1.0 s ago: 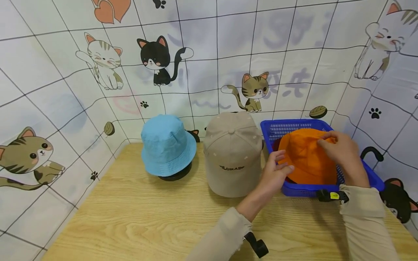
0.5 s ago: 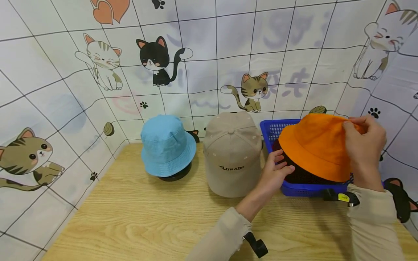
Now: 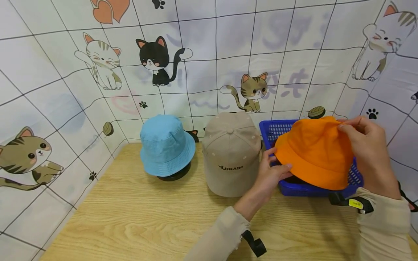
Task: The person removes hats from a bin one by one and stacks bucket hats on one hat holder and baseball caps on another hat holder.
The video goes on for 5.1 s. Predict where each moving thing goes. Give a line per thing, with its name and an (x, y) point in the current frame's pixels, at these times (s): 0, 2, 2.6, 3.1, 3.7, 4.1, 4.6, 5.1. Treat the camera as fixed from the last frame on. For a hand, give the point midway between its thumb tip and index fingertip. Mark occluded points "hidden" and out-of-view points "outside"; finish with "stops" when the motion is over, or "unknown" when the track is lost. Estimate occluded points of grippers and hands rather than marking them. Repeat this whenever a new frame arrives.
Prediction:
orange bucket hat: (315, 151) (338, 146) (338, 140) (300, 133) (240, 132) (216, 127) (180, 123) (161, 124)
left hand: (288, 156) (296, 156) (288, 149) (245, 146) (197, 141) (174, 135) (148, 130) (132, 128)
right hand: (341, 124) (376, 134) (373, 120) unknown

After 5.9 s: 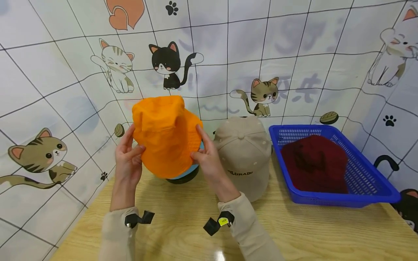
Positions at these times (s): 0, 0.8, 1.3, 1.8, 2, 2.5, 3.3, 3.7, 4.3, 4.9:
left hand: (142, 134) (150, 139) (150, 140) (150, 138) (151, 138) (150, 138) (150, 141) (151, 141) (150, 145) (150, 148)
right hand: (195, 138) (197, 146) (198, 145) (198, 146) (198, 145) (198, 145) (199, 143) (199, 149) stops

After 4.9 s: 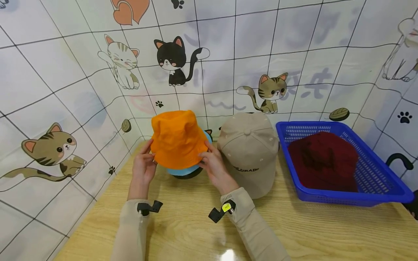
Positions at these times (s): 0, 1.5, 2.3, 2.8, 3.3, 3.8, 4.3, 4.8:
left hand: (156, 146) (162, 147) (158, 141) (164, 147) (164, 151) (160, 149) (145, 134) (232, 154)
right hand: (204, 147) (203, 149) (204, 142) (202, 147) (204, 152) (202, 155) (203, 153) (325, 131)

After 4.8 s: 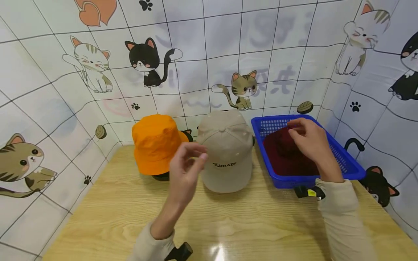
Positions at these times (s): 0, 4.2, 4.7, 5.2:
maroon bucket hat: (289, 152) (267, 130) (151, 122) (150, 133)
left hand: (207, 153) (216, 147) (128, 136) (124, 136)
right hand: (291, 125) (306, 112) (196, 125) (180, 135)

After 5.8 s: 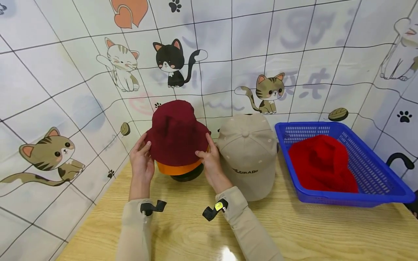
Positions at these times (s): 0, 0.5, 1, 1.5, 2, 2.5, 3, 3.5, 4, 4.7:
maroon bucket hat: (177, 133) (178, 137) (177, 137) (178, 139) stops
red bucket hat: (321, 164) (321, 164) (321, 164) (321, 164) (321, 164) (321, 164) (321, 164) (321, 164) (321, 164) (334, 158)
left hand: (150, 136) (152, 142) (152, 141) (155, 143) (159, 147) (147, 143) (194, 140) (318, 186) (328, 167) (325, 164)
right hand: (203, 141) (203, 144) (203, 144) (202, 146) (203, 151) (202, 149) (249, 154) (339, 143) (352, 156) (359, 142)

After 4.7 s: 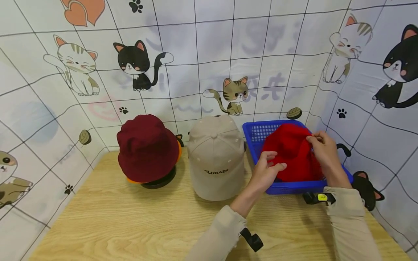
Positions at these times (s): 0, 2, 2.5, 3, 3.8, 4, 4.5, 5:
red bucket hat: (292, 152) (323, 152) (287, 143) (225, 133) (150, 130) (139, 129) (137, 136) (142, 137)
left hand: (285, 158) (295, 156) (253, 159) (181, 144) (112, 139) (107, 140) (104, 140) (112, 140)

